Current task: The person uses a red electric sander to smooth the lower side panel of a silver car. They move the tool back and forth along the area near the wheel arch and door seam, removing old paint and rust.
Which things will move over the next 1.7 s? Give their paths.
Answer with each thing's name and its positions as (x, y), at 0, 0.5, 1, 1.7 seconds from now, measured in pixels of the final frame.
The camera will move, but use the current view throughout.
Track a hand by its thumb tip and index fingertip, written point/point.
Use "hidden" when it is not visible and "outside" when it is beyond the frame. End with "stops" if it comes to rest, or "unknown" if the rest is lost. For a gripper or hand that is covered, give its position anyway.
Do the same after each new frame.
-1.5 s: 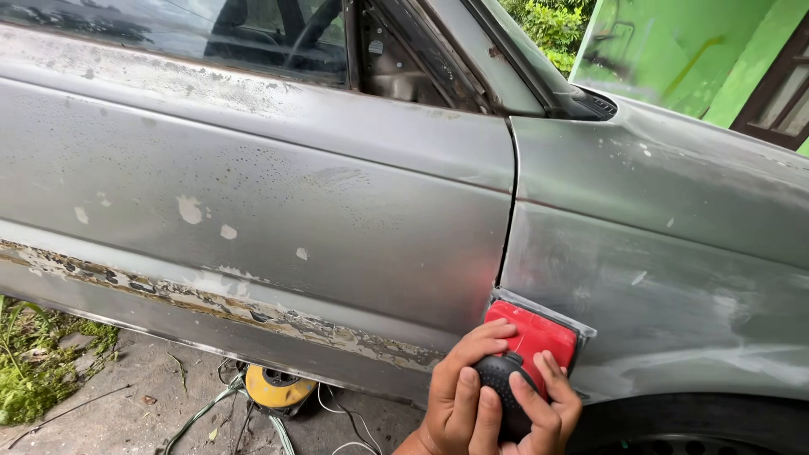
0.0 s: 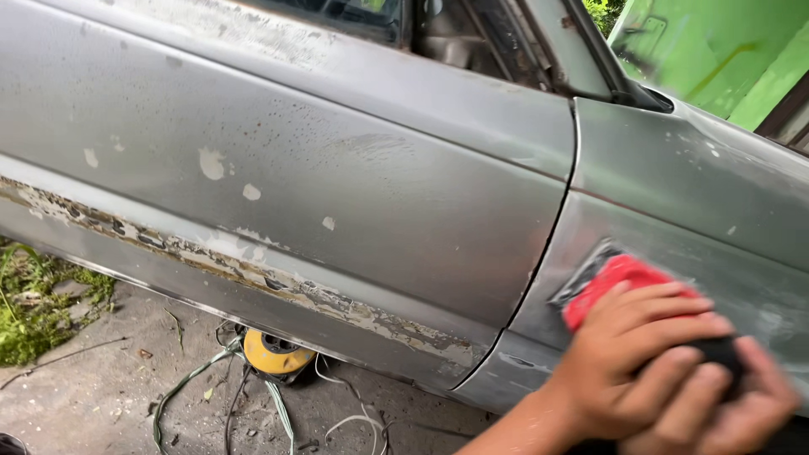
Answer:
red and black electric sander: (645, 316) (693, 287) (784, 316) (761, 288)
left hand: (688, 360)/(719, 333) (757, 323)/(775, 308) outside outside

